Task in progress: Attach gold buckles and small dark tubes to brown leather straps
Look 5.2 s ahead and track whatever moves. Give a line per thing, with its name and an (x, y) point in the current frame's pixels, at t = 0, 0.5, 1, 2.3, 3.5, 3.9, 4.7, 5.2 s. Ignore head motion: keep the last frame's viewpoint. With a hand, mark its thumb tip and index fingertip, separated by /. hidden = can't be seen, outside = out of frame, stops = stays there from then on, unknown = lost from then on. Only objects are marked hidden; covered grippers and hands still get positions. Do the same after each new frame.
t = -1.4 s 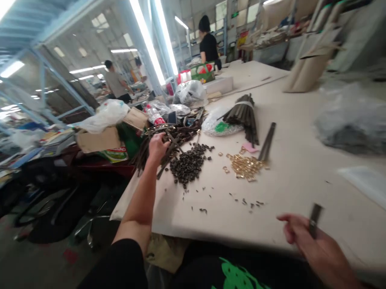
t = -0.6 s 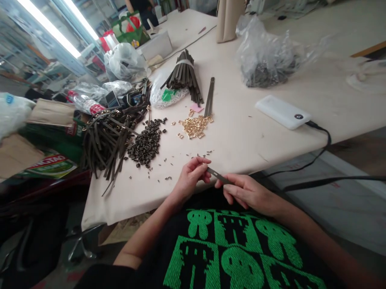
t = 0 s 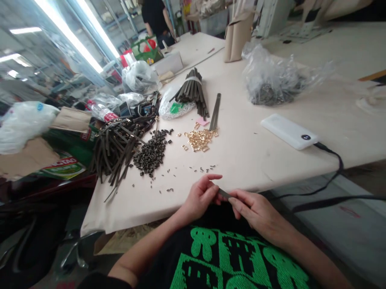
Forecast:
brown leather strap with slot: (226, 195) (229, 167) (231, 168) (223, 184) (219, 177) (226, 173) (228, 173) (223, 176)
gold buckle: hidden hidden hidden hidden hidden (196, 149) (218, 179) (217, 183)
small dark tube: hidden hidden (170, 139) (219, 184) hidden hidden hidden hidden
left hand: (218, 184)/(221, 177) (199, 159)/(201, 160) (168, 139)/(170, 137) (220, 184)/(220, 181) (182, 150)/(189, 148) (196, 150)/(196, 146) (218, 187)/(213, 172) (220, 186)/(220, 180)
right hand: (229, 197)/(232, 210) (229, 169)/(231, 177) (231, 170)/(230, 174) (222, 186)/(224, 196) (219, 183)/(217, 188) (227, 174)/(225, 183) (222, 175)/(223, 183) (219, 179)/(220, 186)

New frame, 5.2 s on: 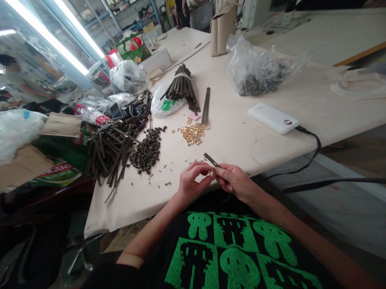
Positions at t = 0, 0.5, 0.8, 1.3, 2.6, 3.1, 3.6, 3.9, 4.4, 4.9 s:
brown leather strap with slot: (216, 165) (216, 165) (217, 169) (212, 171) (211, 172) (209, 171) (207, 170) (205, 168) (207, 170) (210, 175)
gold buckle: (210, 173) (208, 166) (203, 164) (213, 172) (213, 176) (212, 176) (210, 176) (209, 173) (212, 173) (211, 174)
left hand: (214, 175)/(213, 170) (212, 170)/(212, 163) (207, 168)/(206, 161) (217, 177)/(215, 166) (212, 171)/(210, 175) (211, 172)/(210, 171) (209, 173)/(206, 174) (208, 169)/(205, 173) (212, 170)/(208, 172) (210, 173)/(214, 170)
right hand: (212, 168)/(214, 175) (214, 165)/(212, 174) (221, 172)/(215, 170) (215, 174)/(217, 185) (215, 177)/(216, 186) (213, 175)/(215, 187) (212, 176)/(214, 187) (211, 177)/(214, 185) (212, 175)/(218, 187) (211, 174)/(219, 187)

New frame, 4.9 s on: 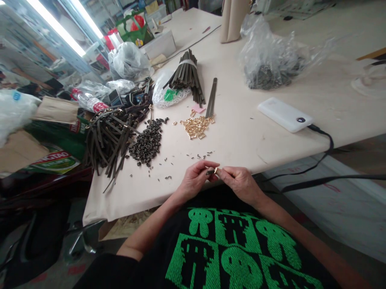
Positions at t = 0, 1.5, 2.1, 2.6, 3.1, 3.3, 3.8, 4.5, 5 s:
brown leather strap with slot: (213, 172) (216, 178) (221, 181) (218, 180) (218, 179) (217, 180) (214, 170) (195, 174) (201, 151)
gold buckle: (215, 171) (209, 176) (213, 189) (211, 186) (206, 179) (206, 179) (200, 172) (197, 170) (201, 173)
left hand: (214, 169)/(218, 166) (204, 181)/(214, 172) (211, 186)/(219, 185) (209, 198)/(215, 185) (208, 187)/(215, 183) (206, 184)/(214, 179) (200, 174)/(204, 168) (198, 175)/(203, 163) (202, 178)/(206, 169)
right hand: (215, 170)/(222, 185) (212, 170)/(228, 181) (215, 173)/(230, 183) (212, 172)/(227, 182) (212, 173)/(226, 184) (212, 172)/(227, 183) (208, 174)/(217, 177) (201, 160)/(204, 163) (197, 156)/(192, 157)

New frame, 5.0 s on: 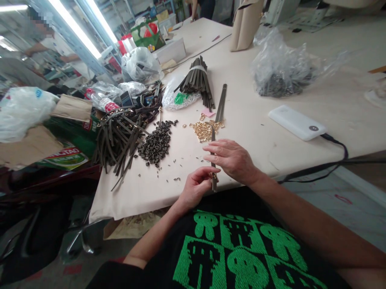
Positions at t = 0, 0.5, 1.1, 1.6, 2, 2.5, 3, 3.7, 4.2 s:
brown leather strap with slot: (213, 154) (217, 148) (222, 147) (216, 149) (215, 148) (219, 150) (218, 150) (220, 150) (222, 150)
left hand: (214, 181)/(218, 173) (217, 172)/(217, 168) (218, 173)/(213, 174) (217, 176)/(219, 172) (216, 174)/(217, 170) (216, 175)/(220, 167) stops
right hand: (211, 159)/(204, 159) (221, 171)/(217, 169) (222, 175)/(220, 176) (220, 172)/(220, 176) (218, 173)/(220, 174) (218, 174)/(221, 176) (220, 172)/(216, 169) (215, 172)/(214, 173) (214, 172)/(215, 174)

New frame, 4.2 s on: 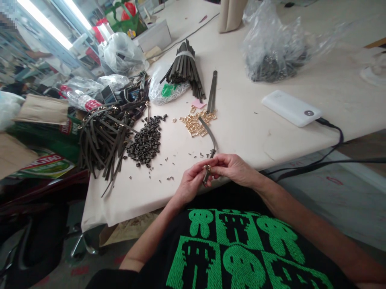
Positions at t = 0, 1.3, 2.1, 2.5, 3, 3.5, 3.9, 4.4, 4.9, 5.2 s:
brown leather strap with slot: (215, 144) (210, 142) (205, 141) (204, 141) (212, 140) (217, 139) (220, 137) (215, 141) (210, 141) (203, 139)
small dark tube: (213, 151) (209, 148) (207, 146) (205, 147) (212, 144) (215, 145) (219, 142) (215, 145) (210, 141) (203, 138)
left hand: (208, 169)/(213, 161) (208, 170)/(212, 169) (209, 171)/(212, 170) (214, 171)/(214, 170) (206, 166)/(208, 172) (210, 167)/(204, 162) (210, 167)/(206, 168) (214, 174)/(217, 180) (210, 169)/(213, 180) (212, 169)/(215, 176)
right hand: (207, 169)/(209, 171) (208, 169)/(211, 176) (207, 165)/(217, 168) (209, 165)/(218, 168) (206, 163)/(207, 172) (209, 162)/(206, 171) (212, 159)/(213, 169) (212, 163)/(215, 174) (209, 167)/(199, 167) (207, 163)/(200, 164)

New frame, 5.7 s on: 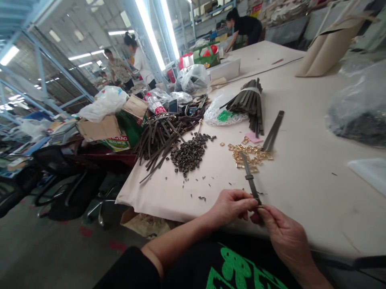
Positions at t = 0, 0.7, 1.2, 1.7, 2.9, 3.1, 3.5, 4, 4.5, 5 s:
gold buckle: (258, 206) (258, 204) (257, 207) (252, 207) (249, 207) (253, 206) (255, 203) (260, 209) (263, 214) (257, 210)
small dark tube: (249, 177) (246, 175) (243, 177) (242, 177) (244, 179) (245, 181) (244, 179) (252, 184) (254, 185) (246, 185)
small dark tube: hidden hidden (184, 174) (217, 187) (246, 204) hidden hidden hidden hidden hidden
left hand: (259, 201)/(257, 205) (244, 197)/(245, 201) (183, 172)/(181, 173) (215, 187)/(214, 183) (249, 199)/(245, 203) (254, 204)/(250, 206) (254, 203)/(250, 205) (257, 209)/(256, 207) (259, 212)/(255, 208) (255, 206)/(251, 211)
right hand: (258, 208)/(251, 211) (257, 209)/(255, 209) (256, 210)/(254, 212) (254, 210)/(248, 213) (251, 212)/(242, 210) (252, 208)/(243, 206) (253, 208)/(242, 203) (258, 212)/(250, 211) (259, 209)/(247, 205) (259, 212)/(243, 204)

